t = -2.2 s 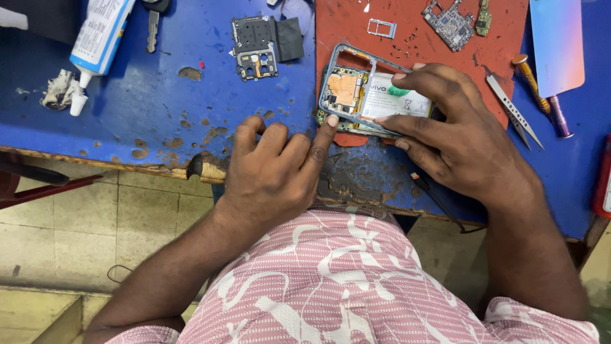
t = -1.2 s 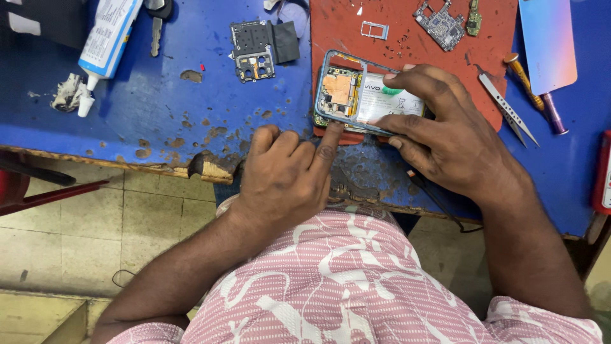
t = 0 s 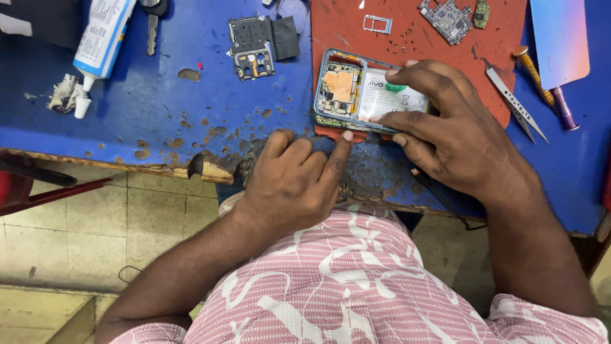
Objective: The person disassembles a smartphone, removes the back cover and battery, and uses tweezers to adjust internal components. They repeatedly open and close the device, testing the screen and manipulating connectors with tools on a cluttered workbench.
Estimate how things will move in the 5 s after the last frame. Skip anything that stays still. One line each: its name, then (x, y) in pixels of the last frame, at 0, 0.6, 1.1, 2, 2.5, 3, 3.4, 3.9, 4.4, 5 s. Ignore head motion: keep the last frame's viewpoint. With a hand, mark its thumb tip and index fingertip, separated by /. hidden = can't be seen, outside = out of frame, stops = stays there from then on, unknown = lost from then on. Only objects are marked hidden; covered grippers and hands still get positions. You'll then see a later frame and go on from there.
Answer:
light blue phone mid-frame: (373, 94) (373, 95) (374, 96) (373, 95) (373, 95) (375, 94) (387, 94) (408, 89) (379, 85) (375, 84)
left hand: (333, 169)/(346, 132) (333, 170)/(347, 129) (336, 170)/(346, 126) (332, 165)/(348, 128) (337, 166)/(349, 127) (338, 167)/(347, 124) (343, 166)/(354, 128) (353, 172)/(361, 133) (333, 162)/(343, 119) (315, 154)/(333, 108)
right hand: (394, 144)/(386, 122) (395, 144)/(387, 122) (394, 146)/(385, 125) (397, 143)/(388, 122) (395, 145)/(387, 123) (396, 144)/(387, 122) (414, 144)/(400, 120) (422, 129)/(415, 111) (407, 135)/(396, 113) (395, 135)/(386, 111)

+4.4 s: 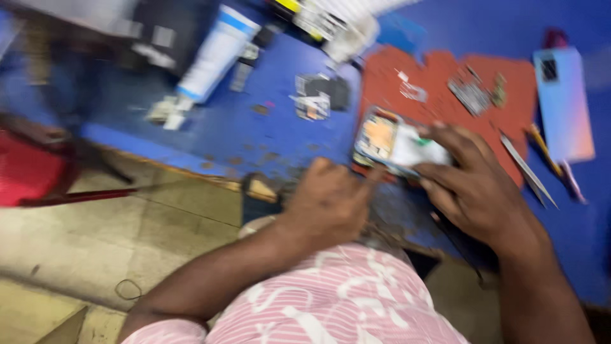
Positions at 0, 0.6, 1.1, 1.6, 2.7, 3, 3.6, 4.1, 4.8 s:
opened smartphone body with white battery: (406, 148) (406, 148) (406, 148) (406, 148) (406, 148) (406, 148) (406, 158) (404, 151) (419, 187)
light blue phone mid-frame: (407, 143) (404, 142) (401, 144) (400, 145) (417, 139) (416, 137) (414, 140) (404, 148) (419, 187)
black motherboard cover plate: (318, 96) (318, 96) (318, 96) (318, 96) (323, 102) (371, 144) (370, 146) (372, 153) (372, 153)
left hand: (362, 202)/(376, 167) (347, 193)/(370, 157) (356, 198)/(373, 165) (357, 196)/(372, 166) (323, 129)/(318, 73) (359, 165)/(378, 102) (359, 175)/(388, 94) (342, 163)/(379, 96) (348, 167)/(368, 124)
right hand: (428, 188)/(420, 168) (417, 187)/(412, 166) (416, 187)/(408, 167) (415, 186)/(407, 169) (425, 181)/(426, 150) (422, 182)/(428, 150) (416, 184)/(423, 153) (423, 186)/(396, 172) unknown

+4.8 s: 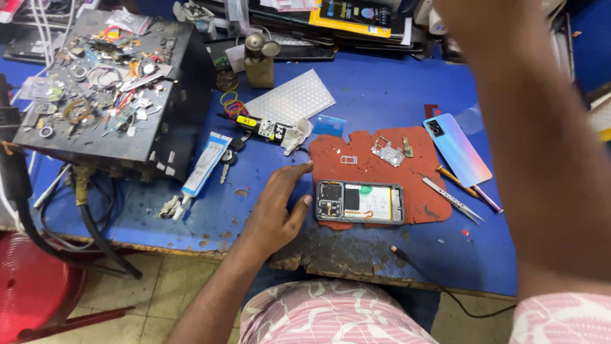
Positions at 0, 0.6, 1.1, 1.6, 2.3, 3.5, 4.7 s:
opened smartphone body with white battery: (359, 203) (359, 203) (354, 183) (352, 184) (354, 184) (353, 186) (348, 176)
light blue phone mid-frame: (359, 203) (359, 203) (354, 183) (352, 184) (354, 184) (353, 186) (347, 175)
left hand: (306, 197)/(308, 163) (312, 196)/(317, 165) (311, 196)/(317, 164) (317, 203)/(321, 164) (319, 202)/(321, 160) (318, 207)/(318, 157) (321, 177)/(331, 164)

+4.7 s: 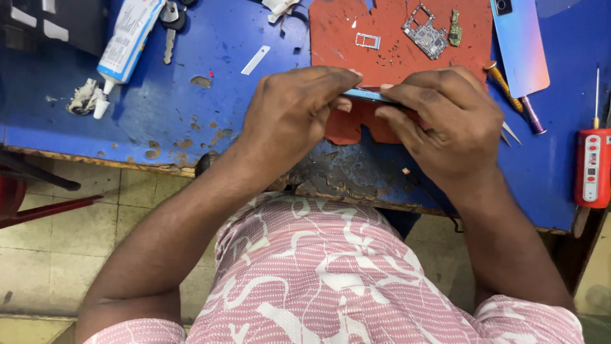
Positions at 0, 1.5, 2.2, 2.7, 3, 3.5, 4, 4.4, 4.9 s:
opened smartphone body with white battery: (374, 97) (434, 94) (436, 91) (415, 104) (414, 105) (409, 105) (426, 118) (427, 97) (420, 113)
light blue phone mid-frame: (372, 95) (434, 92) (436, 87) (415, 102) (415, 103) (410, 97) (426, 117) (427, 93) (421, 110)
left hand: (336, 95)/(356, 77) (384, 93)/(423, 71) (377, 98)/(397, 80) (355, 100)/(381, 73) (352, 100)/(375, 77) (386, 108)/(399, 78) (392, 116)/(437, 85) (378, 102)/(401, 79) (389, 125)/(398, 81)
right hand: (382, 109)/(397, 91) (417, 104)/(451, 75) (486, 102)/(502, 84) (429, 110)/(450, 98) (429, 114)/(453, 95) (426, 115)/(447, 101) (432, 118)/(457, 106) (429, 107)/(457, 79) (462, 123)/(484, 110)

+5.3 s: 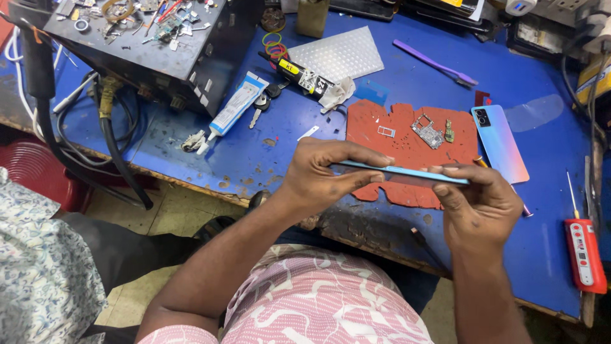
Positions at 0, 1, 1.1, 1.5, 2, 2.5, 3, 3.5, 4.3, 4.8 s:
opened smartphone body with white battery: (401, 174) (373, 171) (371, 171) (373, 175) (383, 168) (377, 172) (374, 173) (365, 168) stops
light blue phone mid-frame: (401, 172) (373, 171) (371, 171) (373, 175) (383, 168) (377, 172) (374, 173) (365, 168) stops
black motherboard cover plate: hidden (328, 167) (322, 167) (326, 172) (338, 165) (312, 168) stops
orange precision screwdriver: (482, 162) (482, 162) (482, 162) (482, 162) (482, 162) (500, 149) (519, 136) (451, 130) (459, 140) (447, 143)
left hand: (379, 178)/(385, 161) (353, 203)/(342, 126) (349, 200)/(340, 127) (362, 199)/(350, 136) (367, 184)/(360, 129) (347, 188)/(357, 143) (371, 199)/(389, 167) (382, 131)/(395, 123) (403, 160)/(401, 150) (398, 159)/(395, 150)
right hand: (435, 187)/(448, 172) (415, 207)/(444, 184) (406, 213)/(437, 181) (395, 216)/(418, 190) (403, 207)/(421, 184) (472, 166)/(470, 160) (516, 145)/(532, 135) (436, 141)/(464, 118) (437, 153)/(476, 144) (426, 159)/(462, 146)

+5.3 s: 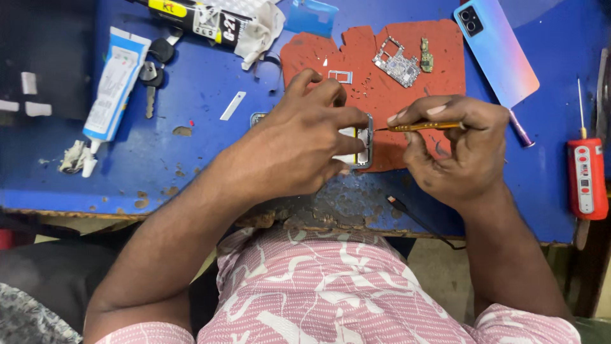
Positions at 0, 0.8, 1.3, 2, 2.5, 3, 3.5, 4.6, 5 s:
opened smartphone body with white battery: (329, 142) (327, 140) (327, 140) (319, 141) (314, 148) (311, 152) (315, 155) (317, 146) (321, 148)
light blue phone mid-frame: (329, 142) (327, 140) (327, 140) (319, 141) (314, 148) (311, 152) (315, 155) (317, 146) (321, 148)
orange precision screwdriver: (422, 126) (409, 129) (412, 131) (393, 139) (400, 137) (396, 138) (400, 145) (398, 132) (409, 127)
left hand: (341, 170)/(361, 154) (344, 173)/(356, 155) (342, 174)/(358, 157) (340, 164)/(359, 150) (342, 178)/(362, 153) (340, 183)/(359, 161) (341, 186)/(361, 166) (343, 176)/(357, 160) (341, 180)/(361, 161)
right hand: (408, 131)/(434, 109) (397, 132)/(418, 119) (400, 135)/(420, 122) (380, 148)/(409, 125) (385, 139)/(399, 128) (371, 142)/(390, 125) (376, 158)/(389, 137) (376, 141)/(395, 118) (388, 130)/(408, 103)

